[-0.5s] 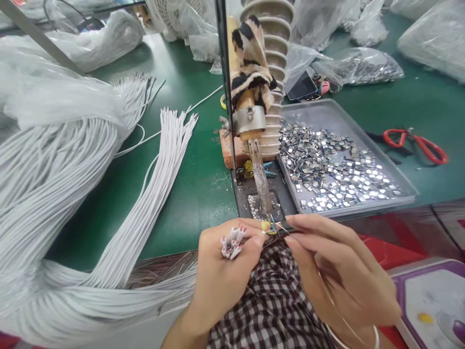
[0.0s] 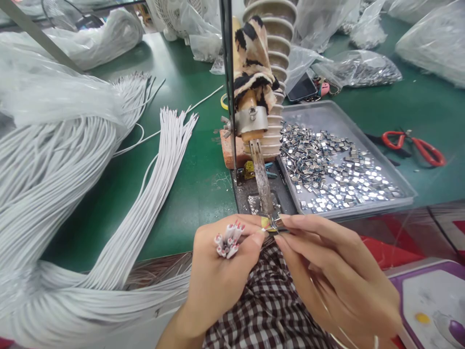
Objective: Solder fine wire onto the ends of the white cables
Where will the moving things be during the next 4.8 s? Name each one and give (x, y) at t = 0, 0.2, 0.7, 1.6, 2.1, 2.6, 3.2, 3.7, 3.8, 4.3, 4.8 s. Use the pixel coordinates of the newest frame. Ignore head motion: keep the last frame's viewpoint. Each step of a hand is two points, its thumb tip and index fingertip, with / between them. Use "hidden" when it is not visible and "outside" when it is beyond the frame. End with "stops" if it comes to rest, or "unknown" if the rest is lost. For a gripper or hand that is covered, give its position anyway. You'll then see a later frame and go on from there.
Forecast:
small bunch of white cables: (229, 241) (229, 238) (224, 229) (224, 231) (224, 251) (239, 275) (234, 265) (238, 249) (240, 249) (237, 247) (230, 241)
thin solder wire: (320, 286) (322, 298) (320, 289) (318, 282) (326, 259) (330, 289) (345, 235) (348, 253) (335, 267) (330, 267) (324, 280)
small metal connector: (278, 227) (277, 226) (275, 224) (274, 225) (285, 248) hidden hidden hidden hidden hidden hidden
small metal connector: hidden hidden hidden hidden hidden hidden hidden (293, 228) (284, 234) (281, 235) (278, 228)
left hand: (253, 232)/(267, 249) (254, 231)/(265, 249) (258, 228)/(264, 244) (260, 230)/(265, 250) (255, 239)/(269, 251) (272, 260)/(270, 277) (266, 253)/(281, 258) (265, 241)/(274, 253) (265, 238)/(274, 253) (261, 241)/(267, 258) (252, 236)/(260, 253)
right hand: (288, 242)/(284, 238) (287, 242)/(284, 239) (285, 237)/(281, 237) (282, 238)/(283, 242) (297, 235)/(298, 240) (283, 263)/(282, 271) (312, 201)/(302, 207) (298, 212)/(295, 220) (288, 223)/(286, 233) (292, 227)/(285, 218) (300, 241)/(288, 235)

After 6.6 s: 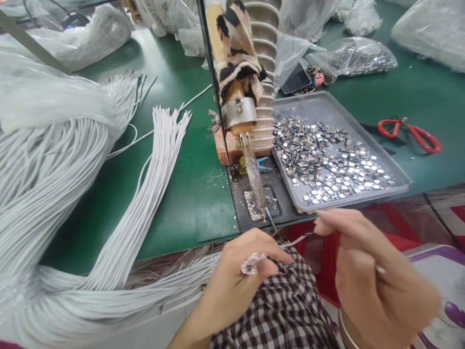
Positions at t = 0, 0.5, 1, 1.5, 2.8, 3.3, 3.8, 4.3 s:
small bunch of white cables: (251, 264) (267, 264) (251, 265) (239, 258) (230, 242) (226, 240) (224, 236) (214, 214)
thin solder wire: (337, 264) (348, 283) (334, 277) (336, 209) (316, 258) (313, 258) (315, 254) (308, 250)
small metal connector: hidden hidden hidden hidden (272, 221) (268, 221) (270, 219) (262, 215)
left hand: (278, 255)/(293, 265) (288, 260)/(289, 268) (280, 256)/(282, 267) (271, 245)/(284, 247) (253, 229)/(265, 245) (250, 226)/(262, 242) (249, 227)/(260, 247) (249, 219)/(252, 232)

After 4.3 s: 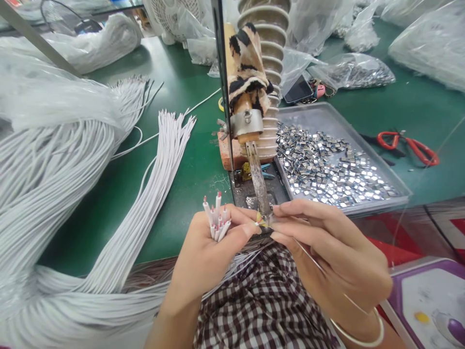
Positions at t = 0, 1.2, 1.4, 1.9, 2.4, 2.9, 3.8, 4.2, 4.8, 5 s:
small bunch of white cables: (218, 219) (230, 238) (237, 245) (276, 283) (246, 261) (239, 253) (235, 248) (230, 249) (223, 235) (221, 233)
thin solder wire: (312, 259) (321, 272) (354, 217) (347, 299) (357, 237) (334, 261) (323, 274) (315, 269) (310, 264) (309, 266)
small metal connector: (267, 222) (276, 231) (282, 235) hidden hidden hidden hidden hidden hidden hidden
small metal connector: hidden hidden hidden hidden hidden (286, 232) (277, 229) (274, 227) (271, 222) (271, 222)
left hand: (252, 225)/(255, 238) (260, 238)/(267, 251) (266, 242)/(274, 255) (294, 269)/(309, 276) (283, 257)/(289, 261) (266, 240)/(275, 254) (259, 233)/(270, 251) (256, 231)/(268, 249) (248, 227)/(257, 247) (249, 225)/(257, 244)
right hand: (286, 225)/(274, 234) (286, 243)/(293, 242) (353, 222)/(321, 217) (304, 263)/(299, 273) (313, 203)/(308, 213) (294, 218)/(287, 227) (292, 243)/(291, 241) (284, 240)/(283, 236) (283, 232)/(279, 230) (281, 235)/(278, 232)

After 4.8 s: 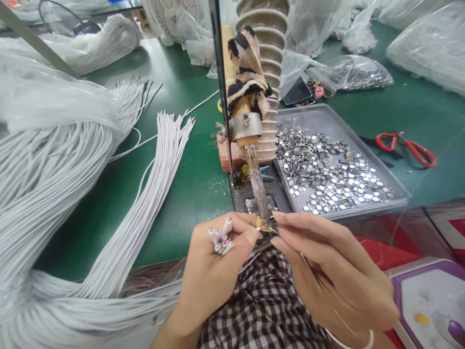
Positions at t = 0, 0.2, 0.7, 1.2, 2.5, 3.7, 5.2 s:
small bunch of white cables: (222, 238) (219, 236) (234, 259) (240, 290) (238, 275) (230, 266) (228, 250)
thin solder wire: (310, 269) (309, 271) (337, 285) hidden (323, 293) (343, 245) (308, 284)
small metal connector: (270, 226) (270, 226) (278, 238) hidden hidden hidden hidden
small metal connector: hidden hidden hidden hidden hidden (301, 218) (269, 230)
left hand: (247, 231)/(256, 251) (248, 229)/(256, 248) (260, 244)/(269, 264) (274, 290)/(256, 233) (259, 254)/(264, 283) (257, 248)/(264, 264) (250, 235)/(261, 258)
right hand: (283, 236)/(278, 234) (281, 238)/(277, 236) (297, 240)/(285, 229) (285, 273)/(283, 278) (277, 265)/(266, 273) (299, 206)/(298, 216) (283, 235)/(276, 233)

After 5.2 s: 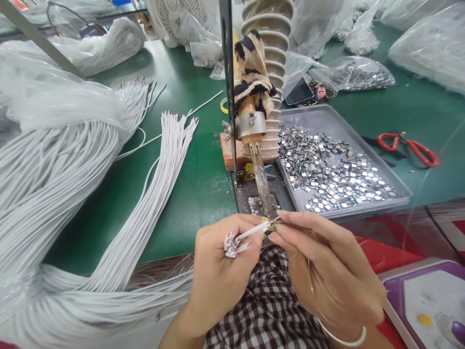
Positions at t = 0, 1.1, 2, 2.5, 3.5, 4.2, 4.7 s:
small bunch of white cables: (232, 244) (226, 228) (284, 289) (263, 279) (243, 262) (238, 259) (241, 258)
thin solder wire: (310, 276) (308, 279) (351, 292) (355, 294) (351, 229) (344, 253) (328, 263)
small metal connector: hidden hidden hidden hidden (315, 203) (288, 235) (279, 239)
left hand: (254, 231)/(264, 252) (253, 225)/(262, 237) (282, 272)/(312, 284) (289, 263)/(293, 274) (273, 252)/(281, 261) (266, 241)/(274, 253) (265, 241)/(272, 256)
right hand: (286, 231)/(279, 228) (286, 238)/(282, 227) (309, 267)/(303, 269) (303, 262)/(294, 267) (313, 199)/(307, 207) (294, 225)/(291, 239) (283, 228)/(276, 238)

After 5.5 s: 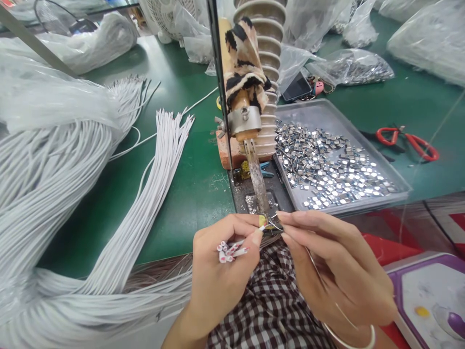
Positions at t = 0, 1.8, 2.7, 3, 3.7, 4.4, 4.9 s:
small bunch of white cables: (230, 252) (246, 266) (243, 283) (243, 276) (239, 262) (262, 259) (244, 265)
thin solder wire: (316, 269) hidden (325, 292) (330, 291) (343, 219) (380, 269) (328, 278)
small metal connector: (275, 224) (320, 220) (308, 217) (306, 217) (312, 216) (309, 226) hidden
small metal connector: hidden hidden hidden hidden hidden (325, 244) (283, 246)
left hand: (254, 230)/(263, 244) (269, 254)/(280, 264) (279, 269)/(272, 280) (272, 258)/(267, 285) (276, 258)/(279, 254) (278, 254)/(283, 276) (267, 251)/(278, 270)

